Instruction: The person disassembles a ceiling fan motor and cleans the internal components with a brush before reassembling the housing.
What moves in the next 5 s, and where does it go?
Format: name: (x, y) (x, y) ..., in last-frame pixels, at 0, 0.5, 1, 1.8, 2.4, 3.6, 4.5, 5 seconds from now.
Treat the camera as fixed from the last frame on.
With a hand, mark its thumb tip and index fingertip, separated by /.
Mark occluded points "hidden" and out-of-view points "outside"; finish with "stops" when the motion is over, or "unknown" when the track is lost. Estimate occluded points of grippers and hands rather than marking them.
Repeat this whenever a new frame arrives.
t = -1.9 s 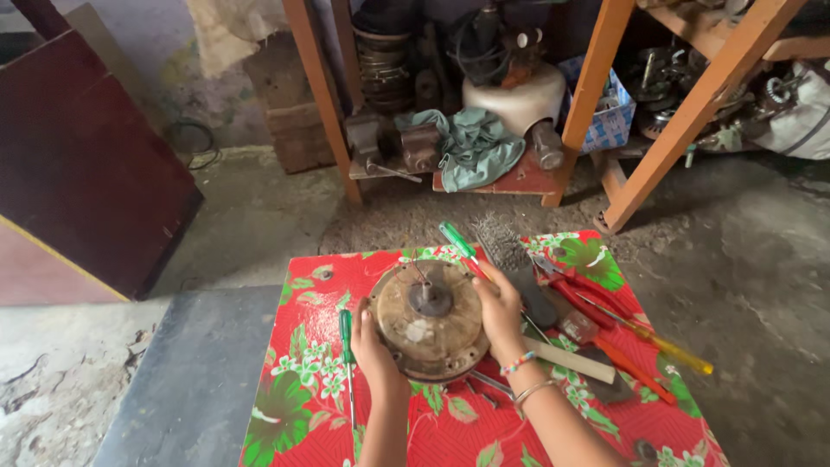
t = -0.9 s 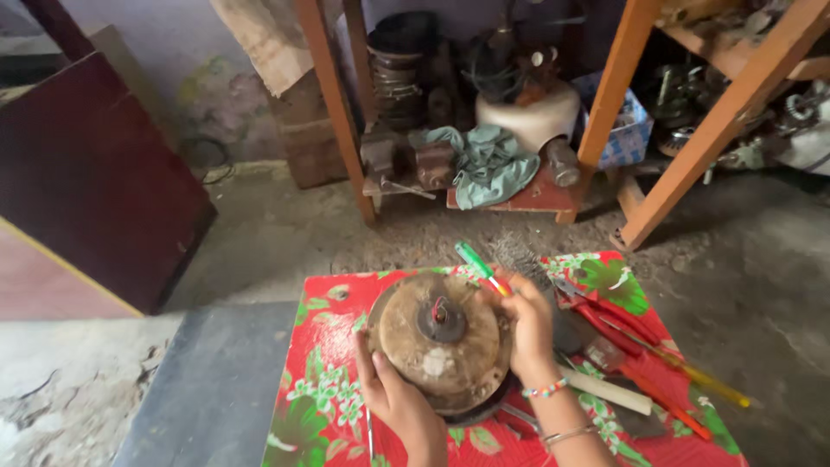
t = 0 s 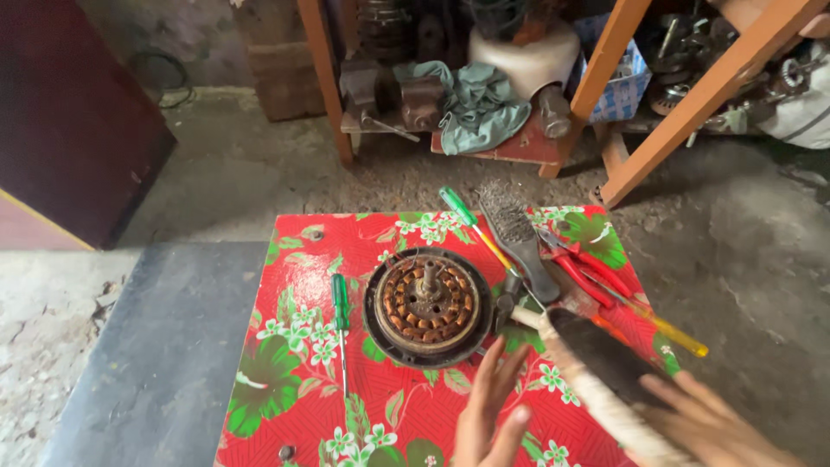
round metal fan motor cover: (620, 387) (623, 276) (617, 295) stops
left hand: (522, 414)/(496, 349) (396, 415)/(381, 393) (398, 406)/(363, 380) (395, 413)/(371, 386) (394, 405)/(380, 395) (409, 411)/(392, 392) (408, 424)/(396, 398) (417, 424)/(401, 398)
right hand: (650, 444)/(638, 394) (611, 319)/(610, 294) (578, 347)/(588, 325) (643, 331)/(681, 306) (634, 330)/(633, 324) (654, 329)/(695, 302) (658, 319)/(680, 290) (657, 322)/(680, 290)

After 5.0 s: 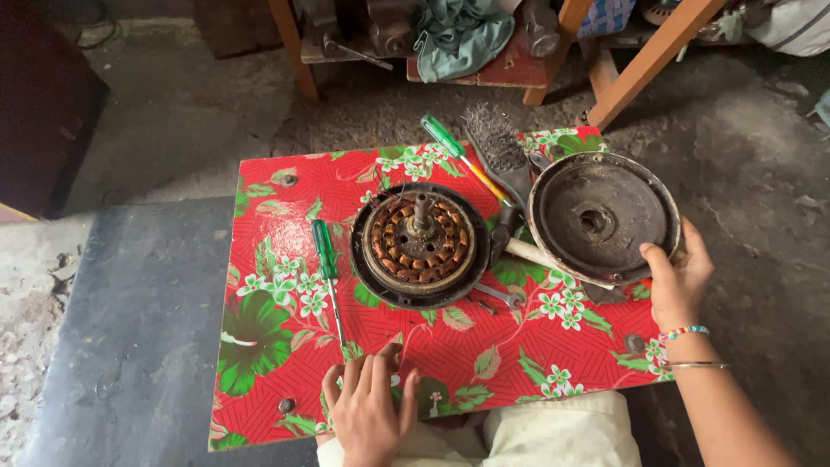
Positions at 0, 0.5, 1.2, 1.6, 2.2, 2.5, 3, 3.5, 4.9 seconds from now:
round metal fan motor cover: (603, 218) (619, 242) (541, 358) (493, 385) (544, 322) (546, 319) (549, 317) (549, 314) (545, 310)
paintbrush with orange handle: hidden hidden (592, 252) (592, 252) (684, 255) (690, 337) (639, 285) (647, 325) (607, 278)
left hand: (413, 368)/(394, 344) (411, 369)/(391, 350) (471, 404)/(461, 373) (470, 405)/(457, 359) (529, 371)/(521, 330) (501, 330)/(535, 324) (466, 323)/(516, 309) (470, 319)/(523, 309) (467, 317)/(523, 310)
right hand: (647, 245)/(670, 211) (681, 261)/(689, 221) (617, 338)/(627, 280) (598, 286)/(590, 261) (747, 291)/(738, 269) (795, 311)/(753, 307) (670, 280)/(647, 270) (647, 325)/(635, 315) (603, 282)/(591, 284)

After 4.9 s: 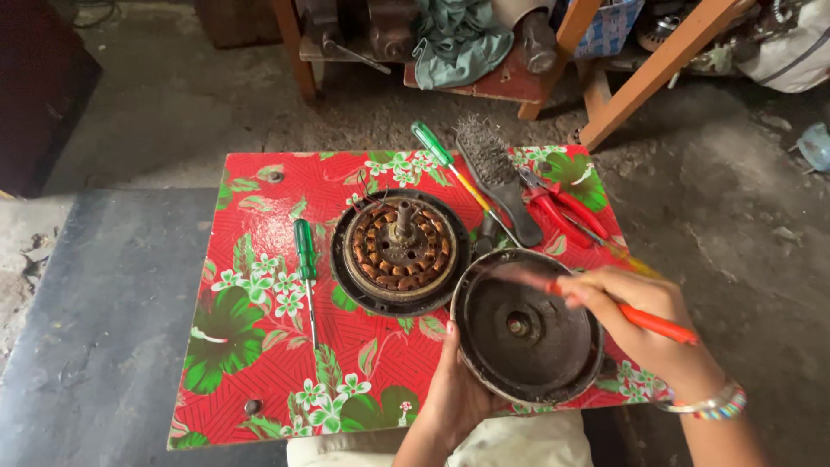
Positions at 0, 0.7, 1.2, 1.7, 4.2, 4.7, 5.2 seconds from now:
round metal fan motor cover: (527, 326) (532, 326) (528, 331) (528, 329) (702, 290) (589, 298) (547, 336)
paintbrush with orange handle: (586, 298) (585, 305) (564, 315) (596, 333) hidden (774, 350) (651, 345)
left hand: (450, 326)/(506, 324) (456, 326)/(512, 324) (453, 327)/(507, 322) (445, 332)/(499, 320) (634, 295)/(653, 280) (527, 303)/(544, 267) (501, 348)/(480, 314)
right hand: (585, 302)/(573, 303) (561, 319)/(549, 325) (551, 313)/(537, 306) (590, 327)/(600, 358) unknown

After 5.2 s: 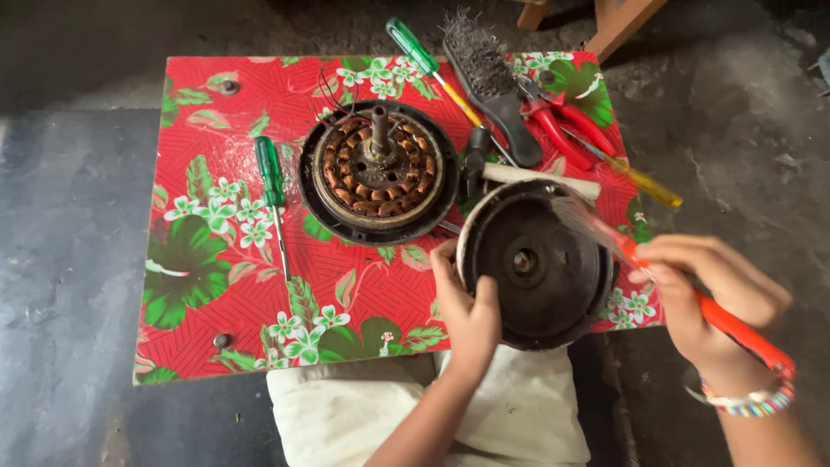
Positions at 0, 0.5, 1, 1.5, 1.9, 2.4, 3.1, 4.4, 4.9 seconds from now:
paintbrush with orange handle: (655, 270) (615, 296) (611, 272) (613, 276) (629, 307) (615, 266) (594, 277) (609, 314) (656, 277)
left hand: (486, 277)/(465, 243) (457, 259)/(459, 238) (455, 261)/(454, 240) (457, 262)/(461, 242) (458, 263)/(462, 246) (461, 262)/(463, 246) (456, 264)/(458, 250) (478, 316)/(467, 228) (478, 321)/(469, 230)
right hand: (671, 261)/(656, 257) (625, 251)/(605, 282) (606, 277)/(608, 276) (630, 254)/(599, 258) (620, 277)/(605, 301) (641, 230)/(623, 262) (653, 255)/(606, 269) (581, 297)/(588, 311) (628, 271)/(636, 283)

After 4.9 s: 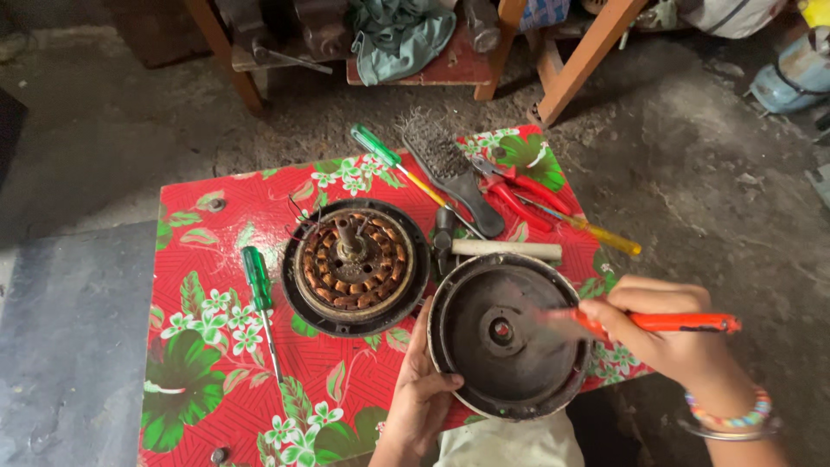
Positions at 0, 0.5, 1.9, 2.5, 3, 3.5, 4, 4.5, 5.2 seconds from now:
paintbrush with orange handle: (616, 322) (553, 322) (545, 321) (542, 299) (568, 247) (631, 290) (529, 315) (536, 309) (533, 330)
left hand: (456, 391)/(437, 297) (457, 389)/(441, 295) (462, 392)/(438, 294) (461, 396)/(438, 298) (459, 391)/(436, 298) (458, 385)/(436, 296) (410, 337)/(440, 298) (391, 335)/(438, 299) (406, 339)/(437, 306)
right hand: (589, 319)/(599, 329) (545, 333)/(555, 327) (521, 327)/(521, 327) (518, 302)/(519, 304) (542, 229)/(547, 248) (574, 261)/(609, 291) (504, 317)/(529, 313) (515, 284)/(531, 287) (510, 310)/(513, 336)

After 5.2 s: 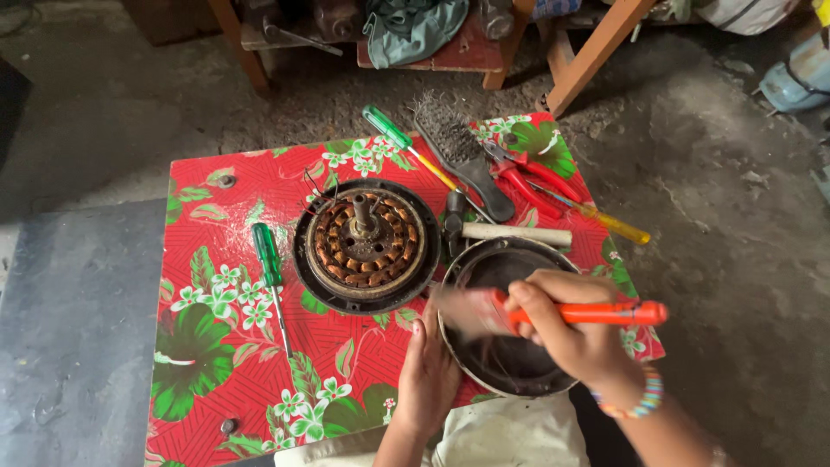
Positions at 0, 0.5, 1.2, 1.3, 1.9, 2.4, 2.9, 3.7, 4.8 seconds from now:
paintbrush with orange handle: (542, 313) (561, 360) (655, 378) (610, 380) (599, 324) (574, 309) (576, 322) (585, 293) (565, 261)
left hand: (413, 322)/(442, 291) (420, 319)/(447, 286) (448, 326)/(442, 287) (446, 326)/(441, 285) (425, 318)/(443, 285) (446, 325)/(441, 282) (448, 329)/(446, 285) (433, 324)/(443, 284) (447, 331)/(449, 287)
right hand: (520, 292)/(521, 319) (518, 364)/(556, 368) (611, 378)/(616, 375) (581, 390)/(587, 392) (591, 319)/(585, 327) (547, 320)/(565, 322) (553, 329)/(578, 345) (600, 262)/(574, 288) (563, 238)/(550, 263)

